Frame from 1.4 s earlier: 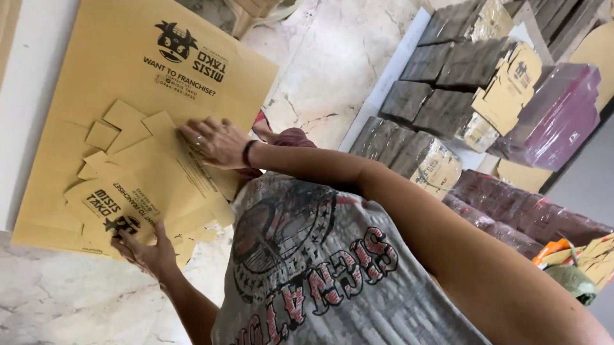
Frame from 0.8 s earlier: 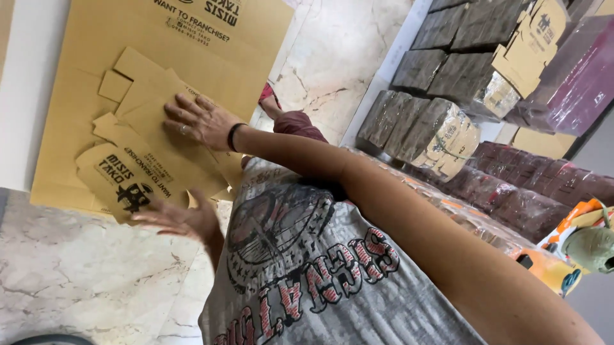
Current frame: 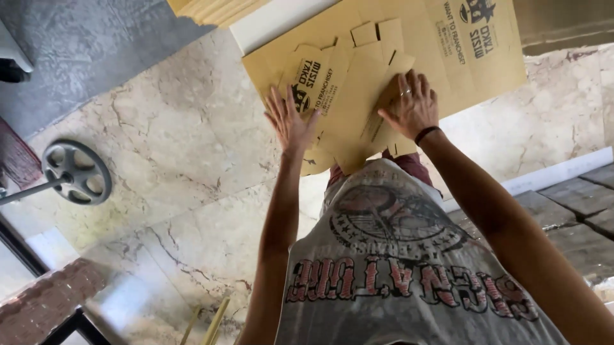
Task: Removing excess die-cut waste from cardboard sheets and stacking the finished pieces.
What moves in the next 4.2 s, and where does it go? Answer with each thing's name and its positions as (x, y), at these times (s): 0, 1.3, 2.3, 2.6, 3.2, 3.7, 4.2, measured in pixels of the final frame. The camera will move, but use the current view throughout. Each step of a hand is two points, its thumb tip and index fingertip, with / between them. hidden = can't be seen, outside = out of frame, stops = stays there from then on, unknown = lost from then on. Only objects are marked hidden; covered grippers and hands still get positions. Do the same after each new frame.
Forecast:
bunch of die-cut cardboard box blanks: (343, 101) (336, 102) (338, 133) (331, 125) (343, 93) (391, 66) (467, 41)
left hand: (322, 108)/(287, 82) (303, 136)/(264, 123) (343, 108)/(337, 87) (333, 106)/(323, 89) (337, 99)/(329, 71) (338, 86)/(324, 61) (405, 55)/(394, 45)
right hand: (378, 113)/(401, 74) (383, 96)/(391, 74) (377, 152)/(377, 156) (364, 146)/(367, 143) (412, 117)/(427, 118) (459, 95)/(474, 76) (525, 88)/(526, 86)

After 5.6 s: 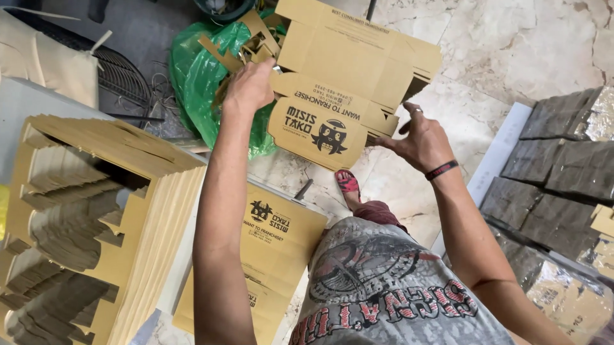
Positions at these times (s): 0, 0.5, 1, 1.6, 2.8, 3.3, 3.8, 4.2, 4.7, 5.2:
bunch of die-cut cardboard box blanks: (347, 79) (341, 88) (315, 120) stops
batch of printed die-cut cardboard sheets: (254, 266) (254, 266) (254, 266) (250, 263) (255, 260) (238, 272) (236, 264) (239, 267) (242, 262) (232, 275)
left hand: (260, 87)/(273, 64) (267, 91)/(272, 76) (217, 292)/(191, 292) (196, 338)/(179, 336) (185, 315)/(178, 312) (174, 319)/(174, 313) (174, 315)/(168, 307) (202, 341)/(205, 331) outside outside
right hand: (374, 142)/(405, 103) (370, 142)/(390, 141) (332, 205)/(343, 188) (325, 210)/(328, 198) (339, 207)/(347, 213) unknown

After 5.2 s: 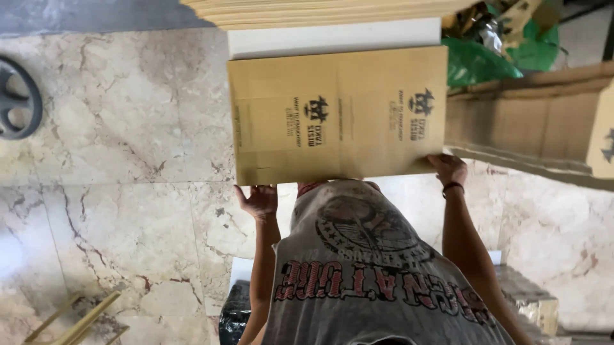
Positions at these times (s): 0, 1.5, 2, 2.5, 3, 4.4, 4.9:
batch of printed die-cut cardboard sheets: (341, 117) (340, 140) (333, 134) (335, 130) (337, 136) (333, 146) (339, 143)
left hand: (234, 184)/(252, 172) (317, 203)/(316, 210) (414, 156)/(390, 115) (391, 151)/(398, 114) (392, 148)/(410, 123) (333, 159)/(366, 142) (342, 181)/(378, 156)
right hand: (424, 158)/(435, 158) (431, 177)/(428, 175) (414, 166)/(417, 169) (437, 141)/(434, 149) (416, 91)/(421, 101) (333, 197)/(332, 197) (336, 198)/(338, 205)

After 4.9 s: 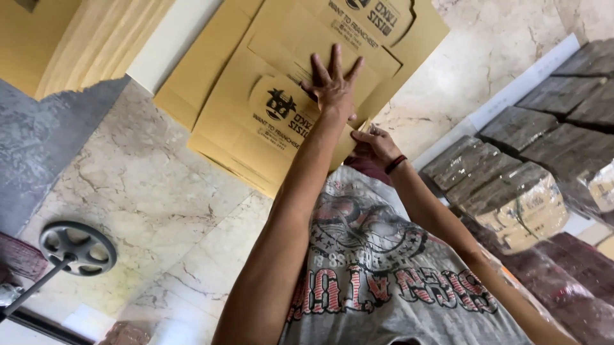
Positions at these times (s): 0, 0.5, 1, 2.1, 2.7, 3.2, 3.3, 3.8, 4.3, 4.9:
batch of printed die-cut cardboard sheets: (312, 81) (315, 79) (323, 73) (329, 73) (317, 79) (315, 85) (316, 94) (308, 111) (300, 115) (292, 105)
left hand: (346, 114)/(360, 59) (338, 105)/(360, 62) (358, 92)/(365, 49) (363, 66)/(381, 15) (274, 102)/(245, 80) (218, 145)/(204, 129) (214, 151)/(205, 136) (204, 163)/(202, 150) (210, 180)/(202, 165) (298, 180)/(288, 139)
right hand: (352, 135)/(359, 141) (368, 117)/(375, 127) (384, 88)/(389, 107) (400, 72)/(391, 78) (378, 122)/(377, 132) (301, 206)/(303, 199) (302, 203)/(305, 195) (296, 220)/(300, 213) (298, 222)/(301, 220) (310, 197)/(314, 206)

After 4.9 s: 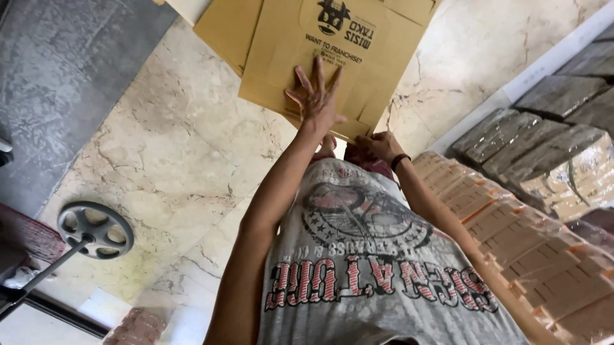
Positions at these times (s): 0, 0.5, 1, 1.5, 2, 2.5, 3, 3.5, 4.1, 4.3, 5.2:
batch of printed die-cut cardboard sheets: (345, 24) (347, 9) (347, 10) (350, 2) outside outside outside outside outside outside outside
left hand: (345, 118)/(339, 64) (345, 96)/(339, 55) (379, 71)/(348, 19) (380, 73)/(349, 18) (369, 69)/(353, 16) (369, 69)/(358, 20) outside outside outside outside (382, 94)/(377, 104)
right hand: (358, 136)/(361, 147) (380, 110)/(369, 111) (371, 95)/(387, 108) (375, 86)/(392, 103) (380, 73)/(375, 76) (393, 67)/(392, 91) (384, 79)/(373, 89) (373, 85)/(368, 87) (436, 101)/(434, 89) (539, 66)/(515, 47) outside

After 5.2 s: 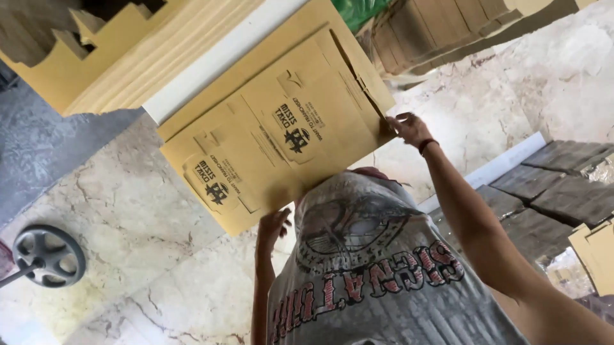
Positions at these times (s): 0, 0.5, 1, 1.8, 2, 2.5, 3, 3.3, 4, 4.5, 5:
batch of printed die-cut cardboard sheets: (273, 129) (282, 133) (282, 127) (282, 131) (282, 130) (282, 142) (278, 132) (274, 131) (282, 126) (291, 119) (292, 118)
left hand: (290, 208)/(290, 212) (342, 135)/(337, 111) (367, 125)/(344, 90) (337, 133)/(342, 99) (331, 152)/(339, 110) (314, 143)/(347, 114) (305, 131)/(338, 119) (300, 131)/(338, 116) (313, 136)/(323, 120) (391, 143)/(380, 110) (385, 134)/(382, 131)
right hand: (387, 116)/(396, 117) (375, 123)/(380, 116) (386, 132)/(391, 144) (400, 116)/(392, 134) (355, 144)/(348, 151) (339, 150)/(339, 148) (339, 142)/(341, 152) (333, 141)/(337, 149) (381, 124)/(383, 129) (395, 106)/(397, 104) (384, 106)/(388, 101)

